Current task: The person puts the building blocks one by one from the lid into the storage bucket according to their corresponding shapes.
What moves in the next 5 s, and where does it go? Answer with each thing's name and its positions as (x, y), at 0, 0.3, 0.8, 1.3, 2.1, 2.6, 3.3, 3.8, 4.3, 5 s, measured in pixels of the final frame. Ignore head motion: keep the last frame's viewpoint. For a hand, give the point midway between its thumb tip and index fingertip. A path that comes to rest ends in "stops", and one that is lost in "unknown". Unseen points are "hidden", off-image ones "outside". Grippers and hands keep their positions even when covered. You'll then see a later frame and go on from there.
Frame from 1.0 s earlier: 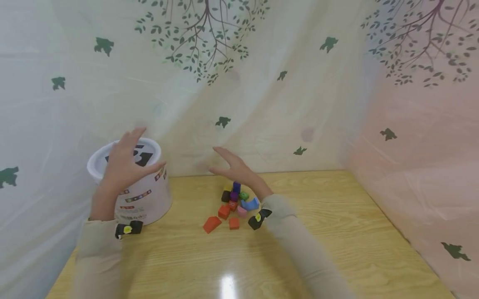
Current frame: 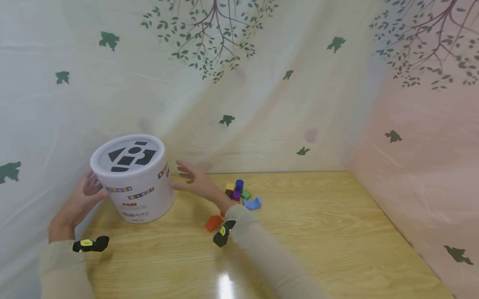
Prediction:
white shape-sorter bucket with lid: (135, 179) (136, 178) (152, 175) (175, 174) (192, 175) stops
left hand: (106, 175) (105, 177) (123, 173) (150, 172) (169, 171) (170, 172) (165, 164) (171, 146) (175, 148) (175, 149)
right hand: (175, 172) (169, 174) (178, 167) (202, 166) (220, 167) (220, 167) (221, 166) (234, 169) (242, 176) (242, 182)

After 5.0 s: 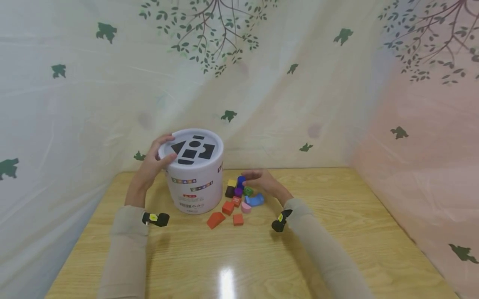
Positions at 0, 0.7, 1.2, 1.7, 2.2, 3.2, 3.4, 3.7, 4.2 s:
dark blue cylinder block: (241, 182) (240, 182) (240, 181) (241, 180) (245, 176) (243, 150) (237, 145) (224, 136) (209, 133)
right hand: (243, 178) (242, 181) (241, 180) (244, 177) (247, 172) (247, 145) (241, 139) (226, 131) (213, 128)

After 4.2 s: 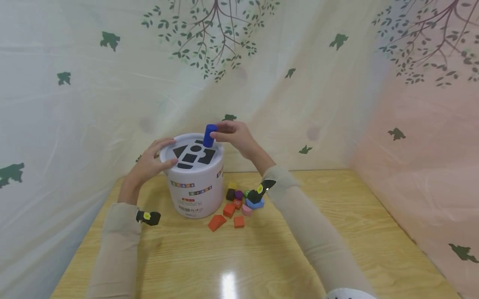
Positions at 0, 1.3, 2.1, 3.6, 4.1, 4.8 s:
dark blue cylinder block: (210, 135) (196, 141) hidden hidden hidden hidden
right hand: (213, 131) (197, 136) (205, 131) (247, 188) (250, 204) (244, 211)

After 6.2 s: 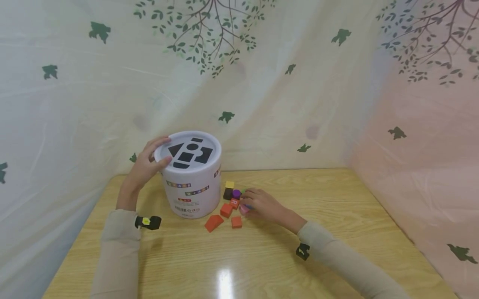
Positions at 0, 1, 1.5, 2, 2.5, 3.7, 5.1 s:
pink block: (244, 209) (242, 175) (227, 154) (199, 151) (187, 156) hidden hidden
right hand: (243, 209) (243, 174) (227, 154) (200, 150) (186, 154) (180, 160) (229, 156)

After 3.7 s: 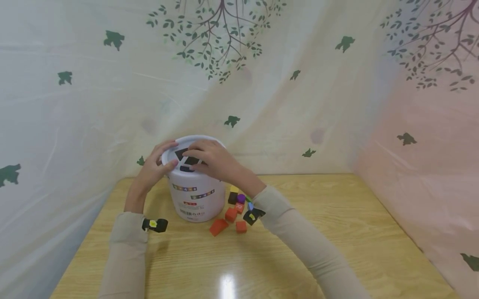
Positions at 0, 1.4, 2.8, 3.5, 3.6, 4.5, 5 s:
light blue arch block: (251, 206) (251, 206) (251, 206) (257, 203) (257, 203) (257, 171) (234, 148)
right hand: (188, 162) (235, 158) (264, 201) (263, 202) (263, 201) (260, 166) (236, 139)

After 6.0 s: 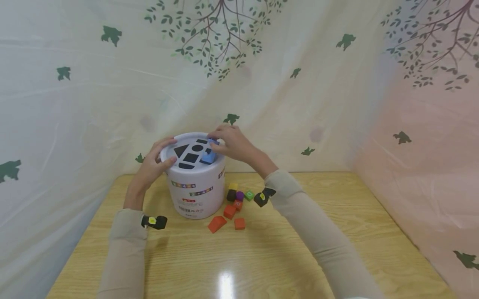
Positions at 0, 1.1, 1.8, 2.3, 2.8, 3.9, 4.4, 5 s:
right hand: (210, 142) (209, 148) (208, 150) (209, 148) (221, 147) (235, 203) (232, 211) (230, 212)

